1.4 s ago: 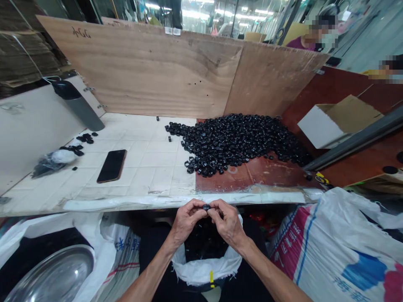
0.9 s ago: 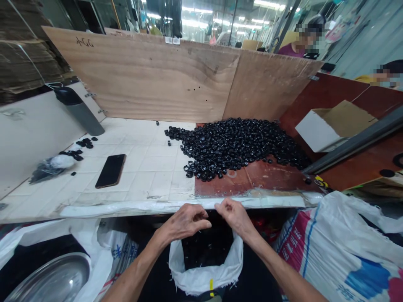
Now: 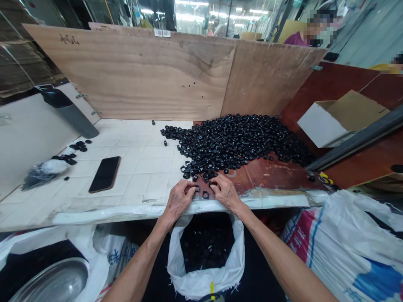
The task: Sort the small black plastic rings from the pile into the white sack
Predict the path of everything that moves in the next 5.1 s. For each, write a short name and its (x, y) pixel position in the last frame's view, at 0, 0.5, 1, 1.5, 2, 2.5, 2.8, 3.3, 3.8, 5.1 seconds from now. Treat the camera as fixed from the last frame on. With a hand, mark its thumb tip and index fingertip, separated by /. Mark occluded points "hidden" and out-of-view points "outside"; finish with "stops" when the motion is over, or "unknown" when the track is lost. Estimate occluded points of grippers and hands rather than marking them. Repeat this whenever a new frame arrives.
left hand: (195, 187)/(196, 186) (197, 192)/(198, 188) (194, 190)/(194, 186) (194, 192)/(196, 186) (193, 192)/(195, 186) (192, 191)/(195, 186) (193, 193)/(196, 188) (194, 194)/(196, 188) (193, 193)/(196, 188) (202, 192)/(204, 187)
right hand: (213, 184)/(209, 183) (211, 184)/(210, 180) (200, 188)/(200, 184) (200, 190)/(196, 187) (198, 188)/(196, 190) (197, 189)/(192, 187) (198, 187)/(196, 193) (199, 189)/(199, 198) (196, 195)/(199, 199) (210, 187)/(208, 182)

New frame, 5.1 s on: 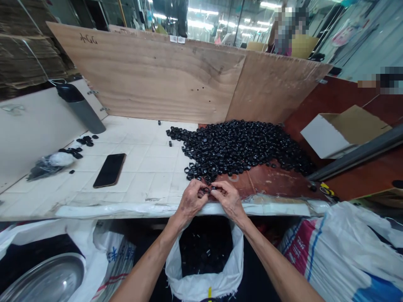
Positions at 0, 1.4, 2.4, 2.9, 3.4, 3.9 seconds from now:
small black plastic ring: (209, 189) (207, 194) (210, 200) hidden hidden hidden
left hand: (205, 194)/(208, 190) (210, 198)/(210, 192) (208, 206)/(212, 204) (205, 198)/(204, 198) unknown
right hand: (214, 190)/(212, 186) (213, 191)/(210, 194) (211, 198)/(213, 208) (213, 197)/(213, 196) (219, 184)/(219, 170) (215, 187)/(213, 181)

